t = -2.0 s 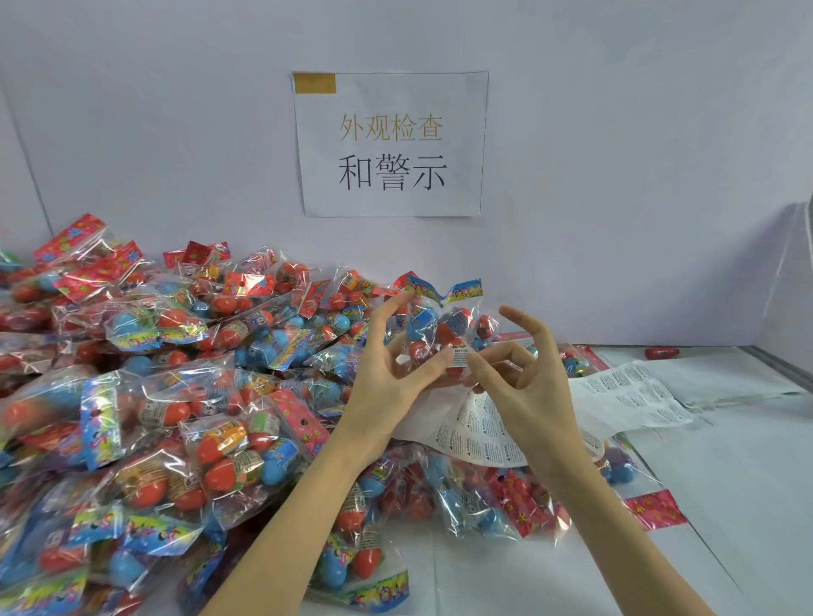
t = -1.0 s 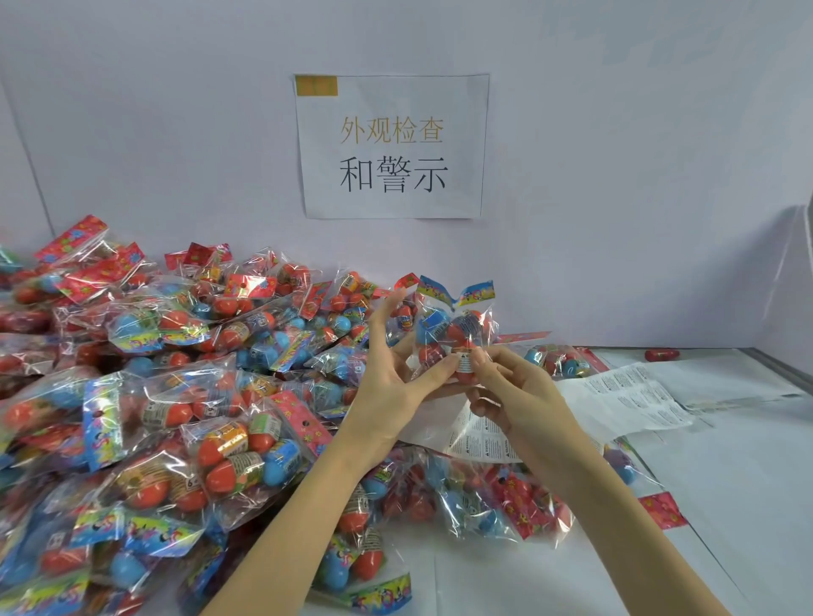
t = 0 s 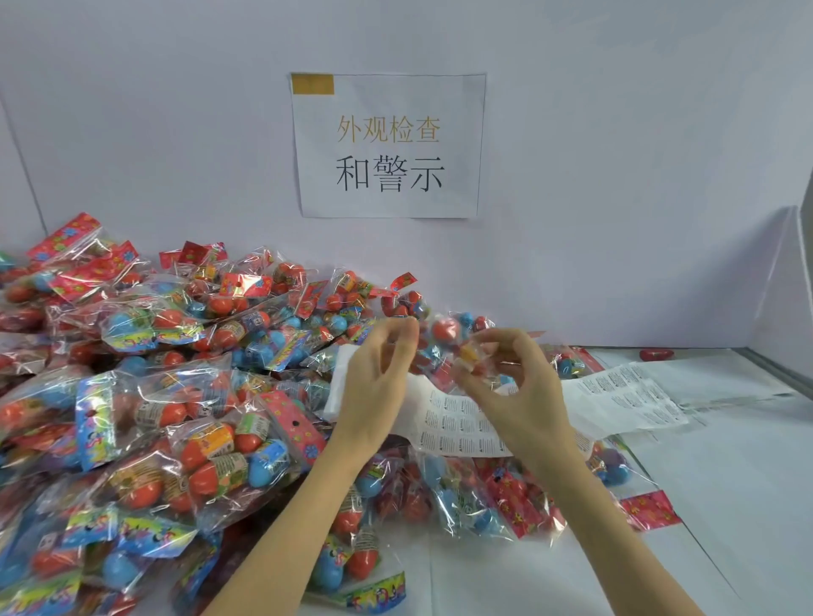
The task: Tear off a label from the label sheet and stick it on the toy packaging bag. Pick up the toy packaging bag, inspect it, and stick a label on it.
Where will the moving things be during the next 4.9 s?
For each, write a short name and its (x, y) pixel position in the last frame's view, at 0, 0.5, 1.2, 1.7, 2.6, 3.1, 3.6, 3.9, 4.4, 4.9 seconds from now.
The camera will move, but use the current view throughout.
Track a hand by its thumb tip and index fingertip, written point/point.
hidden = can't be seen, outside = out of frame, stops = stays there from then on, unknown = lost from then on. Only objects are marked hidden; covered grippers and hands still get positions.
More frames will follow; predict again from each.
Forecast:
clear bag of toy eggs with blue header: (455, 353) (429, 343) hidden hidden hidden hidden hidden hidden hidden hidden
clear bag of toy eggs with blue header: hidden hidden hidden hidden (406, 290) (453, 365) (453, 385) (439, 367) (447, 375) (458, 388)
left hand: (419, 323)/(424, 330) (420, 336)/(424, 332) (385, 379)/(383, 371) (387, 369)/(387, 369) (409, 328)/(411, 295) (434, 362)/(419, 314) (429, 350)/(438, 350) (404, 337)/(412, 347) (431, 343)/(433, 336) (429, 336)/(441, 344)
right hand: (449, 371)/(471, 342) (451, 366)/(450, 373) (605, 312)/(601, 281) (534, 334)/(513, 322) (448, 400)/(433, 380) (498, 335)/(467, 341) (484, 347)/(460, 359) (461, 368)/(454, 368) (475, 351)/(471, 351) (476, 354)/(456, 357)

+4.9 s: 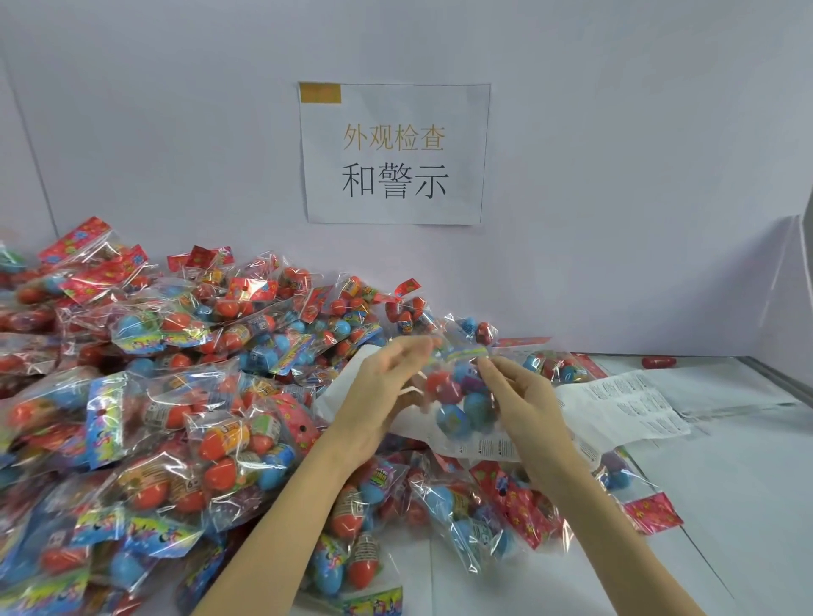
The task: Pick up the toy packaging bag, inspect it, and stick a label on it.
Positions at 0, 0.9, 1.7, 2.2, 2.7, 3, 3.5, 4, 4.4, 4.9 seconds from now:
clear bag of toy eggs with blue header: (460, 394) (458, 341) (437, 369) (432, 360) (450, 408) (448, 392) (441, 367) (442, 352) (400, 340) (404, 342)
long white label sheet: (495, 441) (490, 422) (487, 435) (488, 441) (492, 438) (493, 447) (492, 441) (489, 439) (514, 421) (527, 411)
left hand: (432, 342)/(444, 349) (435, 345)/(434, 349) (421, 337)/(418, 341) (391, 330)/(391, 340) (432, 350)/(436, 359) (418, 334)/(419, 331) (410, 346)/(418, 351) (439, 357)/(400, 297) (387, 347)/(418, 352) (411, 369)/(437, 347)
right hand: (479, 359)/(458, 363) (473, 359)/(481, 335) (468, 365)/(461, 373) (451, 379)/(447, 386) (474, 358)/(470, 415) (489, 358)/(469, 404) (474, 361)/(449, 379) (490, 356)/(457, 363) (414, 449)/(415, 382) (431, 413)/(429, 401)

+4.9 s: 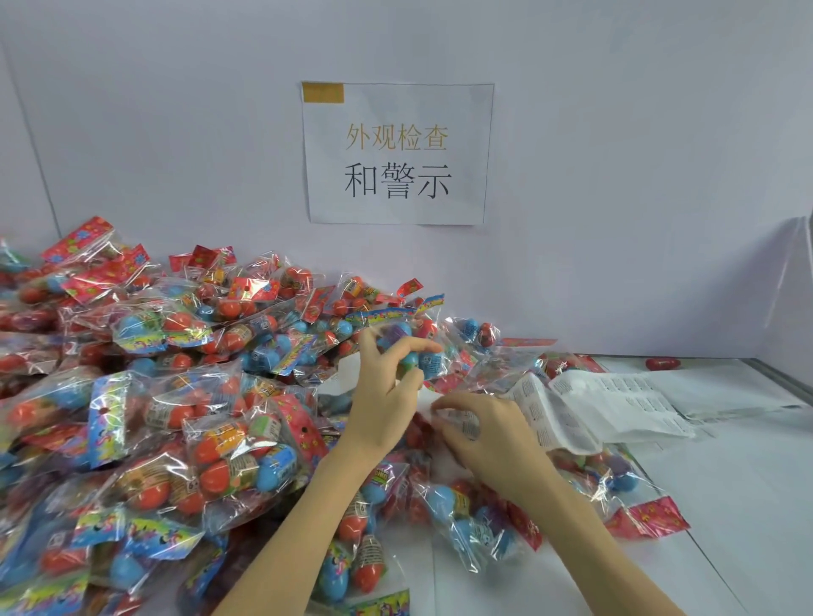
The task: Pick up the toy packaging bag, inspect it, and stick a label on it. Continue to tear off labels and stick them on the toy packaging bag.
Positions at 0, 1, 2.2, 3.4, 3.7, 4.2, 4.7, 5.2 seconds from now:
clear bag of toy eggs with blue header: (406, 343) (419, 346) (424, 354) (418, 354) (389, 327) (427, 351) stops
long white label sheet: (531, 413) (531, 390) (547, 410) (557, 412) (506, 418) (496, 427) (489, 426) (482, 426)
small white printed label: hidden hidden hidden (465, 375) (497, 342) (459, 373) stops
left hand: (413, 370)/(440, 348) (435, 371)/(440, 364) (427, 372)/(447, 360) (434, 370)/(440, 372) (402, 356)/(411, 316) (437, 363)/(444, 335) (436, 383)/(451, 339) (450, 370)/(448, 338)
right hand: (434, 414)/(431, 402) (458, 390)/(455, 349) (447, 384)/(449, 360) (474, 366)/(473, 366) (506, 353)/(506, 347) (471, 370)/(489, 329) (469, 373)/(488, 335) (469, 372)/(488, 337)

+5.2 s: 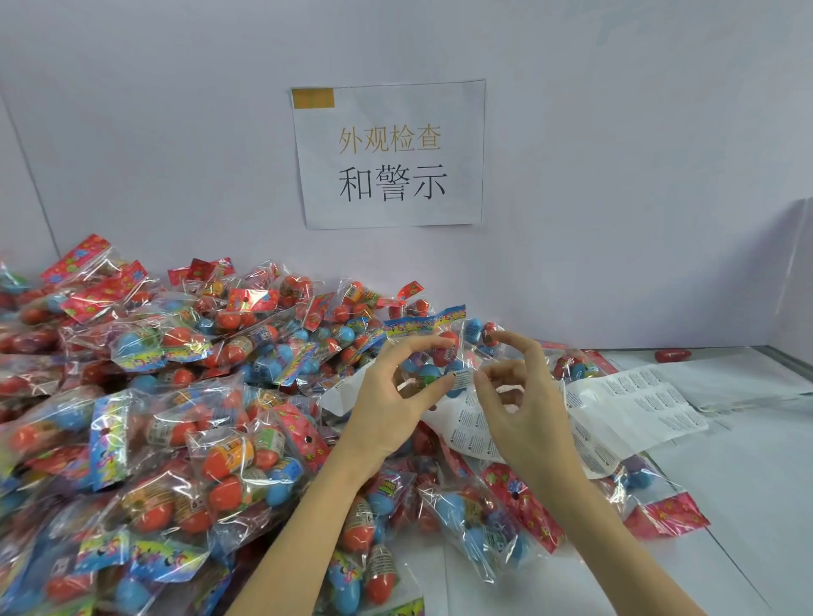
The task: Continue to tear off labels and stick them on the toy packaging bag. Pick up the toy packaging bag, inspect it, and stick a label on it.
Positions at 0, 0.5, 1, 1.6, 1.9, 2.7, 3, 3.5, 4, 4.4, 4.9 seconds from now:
clear bag of toy eggs with blue header: (432, 354) (446, 353) (454, 351) (468, 377) (464, 380) (475, 354) (462, 369) hidden hidden hidden hidden
long white label sheet: (489, 429) (498, 435) (492, 432) (501, 436) (498, 440) (499, 436) (500, 441) (514, 433) (511, 460) (508, 461) (506, 465)
left hand: (454, 373)/(450, 340) (458, 373)/(454, 338) (460, 366)/(450, 337) (468, 374)/(458, 359) (448, 358)/(453, 360) (463, 377)/(462, 354) (438, 351)/(426, 325) (395, 383)/(384, 361) (398, 390)/(394, 375) (394, 376)/(400, 370) (423, 350)/(410, 319)
right hand: (474, 374)/(491, 338) (490, 359)/(462, 387) (465, 380)/(477, 354) (490, 353)/(475, 351) (487, 352)/(469, 362) (474, 362)/(460, 356) (461, 379)/(467, 372) (664, 310)/(625, 275) (538, 349)/(502, 332) (519, 355)/(492, 344) (477, 366)/(465, 355)

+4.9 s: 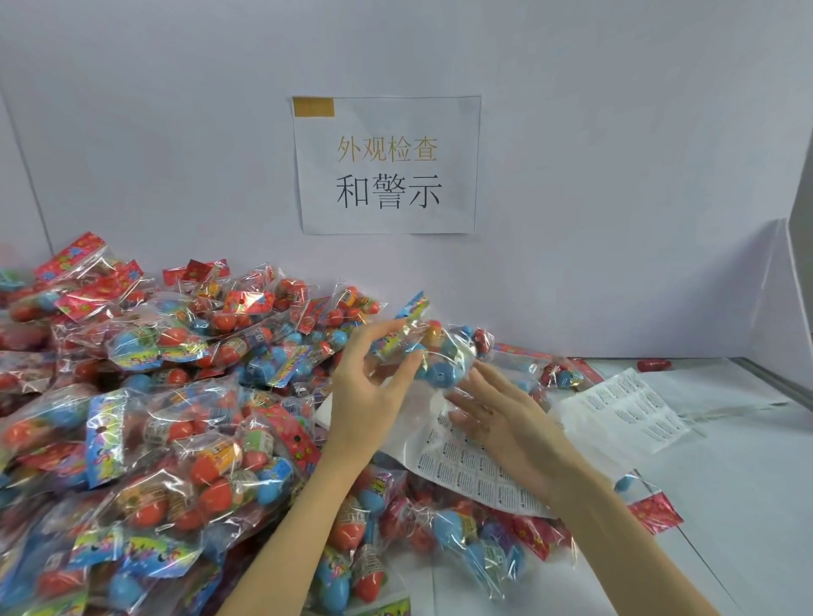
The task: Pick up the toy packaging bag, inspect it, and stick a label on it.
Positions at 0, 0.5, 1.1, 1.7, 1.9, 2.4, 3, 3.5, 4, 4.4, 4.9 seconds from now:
clear bag of toy eggs with blue header: (428, 347) (441, 384) (433, 366) (441, 370) (447, 398) (437, 381) (438, 371) (443, 378) (444, 364) (436, 376) (442, 359)
long white label sheet: (493, 467) (491, 471) (481, 449) (485, 452) (485, 455) (486, 451) (486, 446) stops
left hand: (416, 354)/(404, 325) (421, 350)/(429, 357) (398, 333)/(431, 362) (415, 354)/(418, 347) (428, 356)/(425, 370) (400, 343)/(404, 354) (400, 344)/(404, 344) (420, 356)/(422, 350) (412, 342)/(403, 328) (430, 362)/(427, 334) (443, 377)/(436, 367)
right hand: (467, 371)/(456, 360) (473, 362)/(441, 381) (454, 384)/(449, 351) (481, 366)/(454, 369) (478, 372)/(458, 382) (469, 371)/(451, 388) (443, 394)/(454, 370) (461, 378)/(468, 365) (473, 370)/(463, 380) (465, 375)/(447, 379) (468, 379)/(455, 383)

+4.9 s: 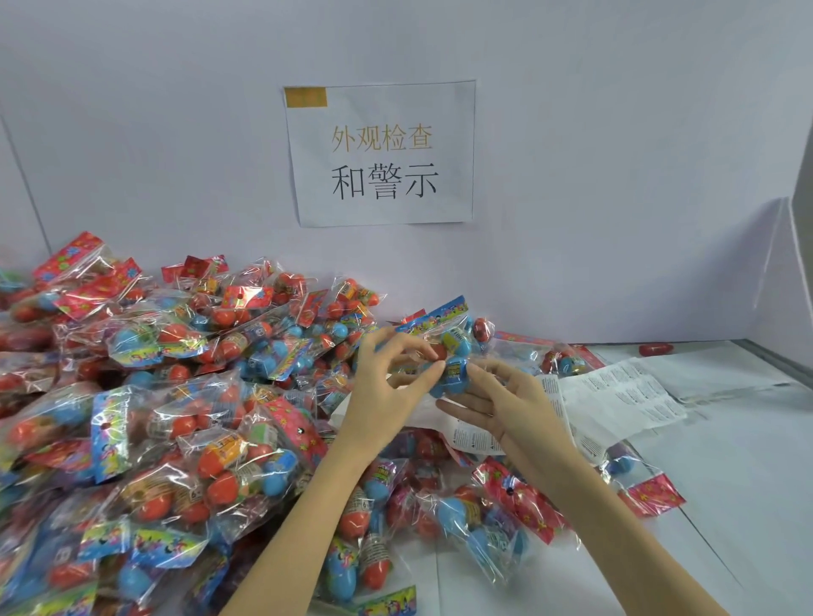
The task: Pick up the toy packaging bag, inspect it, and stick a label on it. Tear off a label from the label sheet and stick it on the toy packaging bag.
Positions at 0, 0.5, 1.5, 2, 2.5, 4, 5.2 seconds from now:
clear bag of toy eggs with blue header: (441, 348) (440, 346) (425, 343) (425, 325) (435, 336) (433, 351) (426, 336)
long white label sheet: (489, 432) (488, 433) (498, 417) (498, 408) (491, 418) (493, 438) (495, 425)
small white printed label: hidden hidden hidden hidden hidden (452, 391) (463, 357)
left hand: (442, 366)/(435, 356) (452, 381)/(438, 373) (401, 350)/(381, 334) (399, 349)/(427, 335) (445, 373)/(445, 381) (434, 375)/(444, 389) (409, 342)/(416, 314)
right hand: (468, 367)/(455, 372) (480, 362)/(455, 360) (488, 403)/(477, 358) (476, 376)/(472, 368) (468, 372)/(466, 356) (456, 393)/(452, 384) (478, 354)/(480, 328)

